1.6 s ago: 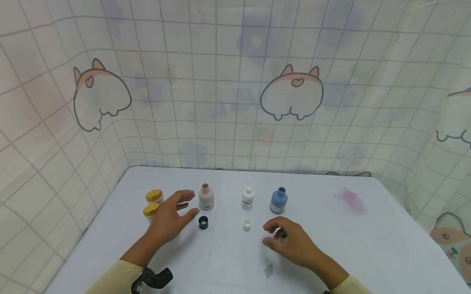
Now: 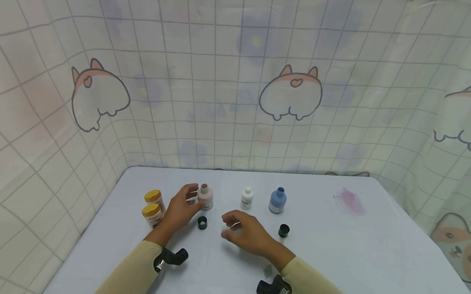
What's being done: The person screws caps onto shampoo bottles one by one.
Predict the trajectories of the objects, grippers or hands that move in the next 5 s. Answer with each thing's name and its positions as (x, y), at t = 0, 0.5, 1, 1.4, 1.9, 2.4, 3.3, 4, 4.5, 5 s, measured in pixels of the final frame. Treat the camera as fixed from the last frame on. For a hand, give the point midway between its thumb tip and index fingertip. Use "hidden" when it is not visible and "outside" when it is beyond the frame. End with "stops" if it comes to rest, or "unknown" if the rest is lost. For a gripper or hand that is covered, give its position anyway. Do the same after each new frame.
pink shampoo bottle: (205, 198) (205, 198) (205, 198) (205, 197) (205, 197) (205, 197) (208, 201) (211, 214) (217, 226) (228, 236)
black bottle cap: (202, 222) (202, 222) (202, 222) (202, 222) (202, 221) (206, 221) (220, 224) (234, 230) (245, 234) (252, 237)
right hand: (222, 223) (214, 220) (208, 219) (207, 217) (204, 218) (206, 220) (220, 222) (233, 227) (243, 232) (251, 233)

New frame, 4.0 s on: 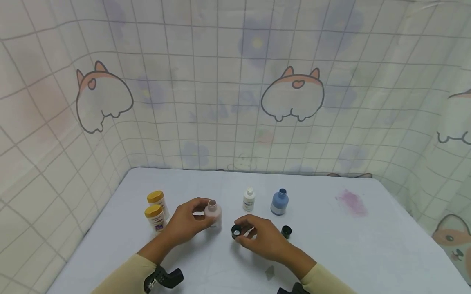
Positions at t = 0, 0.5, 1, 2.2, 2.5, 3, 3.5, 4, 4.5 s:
pink shampoo bottle: (213, 215) (219, 227) (230, 237) (237, 244) stops
black bottle cap: (236, 231) (246, 235) (254, 238) (253, 235) (250, 235) (248, 235) (248, 232) (247, 229) (243, 227)
left hand: (215, 208) (221, 220) (232, 229) (239, 237) stops
right hand: (235, 228) (245, 233) (252, 234) (250, 232) (249, 232) (246, 232) (246, 230) (243, 227) (238, 225)

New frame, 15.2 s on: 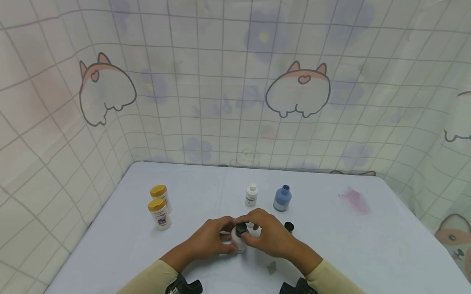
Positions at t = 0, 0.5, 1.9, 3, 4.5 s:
pink shampoo bottle: (238, 240) (239, 240) (231, 226) (216, 208) (203, 198)
black bottle cap: (241, 229) (241, 229) (231, 214) (215, 197) (201, 187)
left hand: (239, 233) (239, 234) (230, 220) (215, 204) (202, 196)
right hand: (239, 225) (238, 225) (246, 223) (253, 220) (260, 218)

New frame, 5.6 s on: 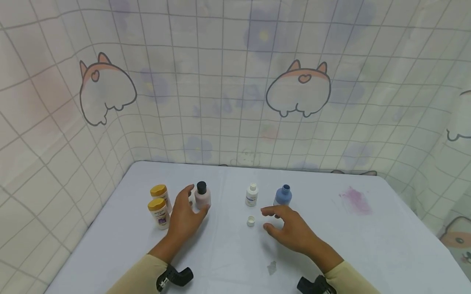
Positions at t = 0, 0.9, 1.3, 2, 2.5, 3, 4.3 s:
left hand: (202, 194) (215, 187) (232, 194) (239, 194) (242, 193) (247, 192) (250, 191)
right hand: (261, 216) (260, 215) (257, 216) (253, 215) stops

